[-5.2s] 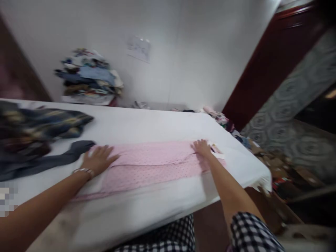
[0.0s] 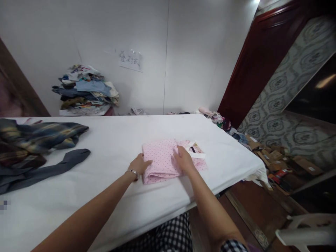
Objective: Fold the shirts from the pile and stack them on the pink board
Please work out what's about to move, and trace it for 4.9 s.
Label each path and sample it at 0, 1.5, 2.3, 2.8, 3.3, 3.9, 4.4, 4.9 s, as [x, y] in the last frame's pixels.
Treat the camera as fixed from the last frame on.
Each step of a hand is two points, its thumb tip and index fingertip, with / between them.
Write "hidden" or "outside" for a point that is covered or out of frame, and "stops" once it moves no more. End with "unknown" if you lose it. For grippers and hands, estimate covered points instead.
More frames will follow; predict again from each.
pink dotted shirt: [169, 160] [161, 159] [145, 169] [145, 173] [149, 173] [147, 172] [147, 172] [144, 173]
left hand: [151, 161]/[144, 156] [175, 141]/[172, 139] [131, 179]/[140, 171] [134, 163]/[135, 162] unknown
right hand: [174, 155]/[175, 146] [173, 163]/[174, 164] [173, 178]/[168, 176] [173, 167]/[178, 157] [176, 170]/[179, 161] [174, 179]/[181, 164] [181, 167]/[184, 162] [165, 176]/[157, 178]

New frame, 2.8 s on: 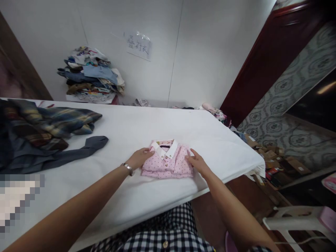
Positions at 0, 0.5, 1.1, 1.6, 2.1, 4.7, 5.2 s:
pink dotted shirt: [167, 161] [169, 162] [167, 161] [171, 160] [170, 161] [202, 133] [202, 133]
right hand: [188, 157]/[190, 149] [190, 161]/[191, 153] [188, 169]/[193, 156] [196, 158]/[197, 154] [184, 165]/[175, 166] [154, 169]/[151, 161] [152, 172]/[150, 164]

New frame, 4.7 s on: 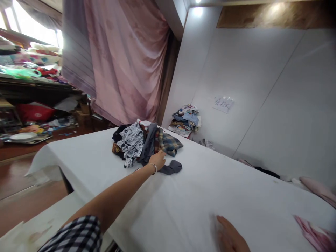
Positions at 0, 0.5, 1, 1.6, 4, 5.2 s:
blue and yellow plaid shirt: [171, 143] [170, 142] [202, 143] [229, 200] [246, 128] [234, 133]
left hand: [165, 160]/[166, 157] [169, 145]/[166, 143] [224, 170]/[229, 169] [213, 181]/[210, 176] [205, 105]/[208, 101] unknown
right hand: [217, 235]/[215, 219] [211, 235]/[214, 221] [234, 225]/[241, 214] [245, 230]/[248, 222] outside [294, 156]/[261, 151]

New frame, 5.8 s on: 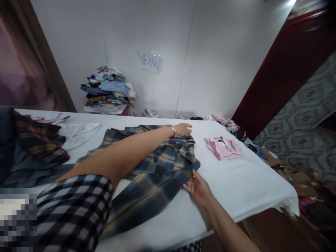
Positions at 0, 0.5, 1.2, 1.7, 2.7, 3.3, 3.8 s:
blue and yellow plaid shirt: [155, 165] [149, 165] [138, 163] [143, 165] [128, 169] [130, 171] [132, 172]
right hand: [192, 168]/[189, 173] [173, 198]/[177, 198] [178, 196]/[179, 184] [217, 202]/[208, 198] [178, 154]/[182, 150] [209, 168]/[209, 162] [179, 196]/[177, 175]

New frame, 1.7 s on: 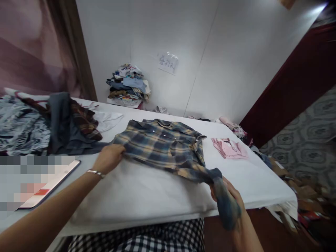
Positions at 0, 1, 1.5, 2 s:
blue and yellow plaid shirt: [163, 148] [148, 152] [150, 153] [151, 154]
left hand: [118, 153]/[124, 153] [109, 167]/[116, 167] unknown
right hand: [222, 182]/[215, 180] [189, 146]/[192, 144] [215, 161]/[216, 157] [189, 177]/[189, 161]

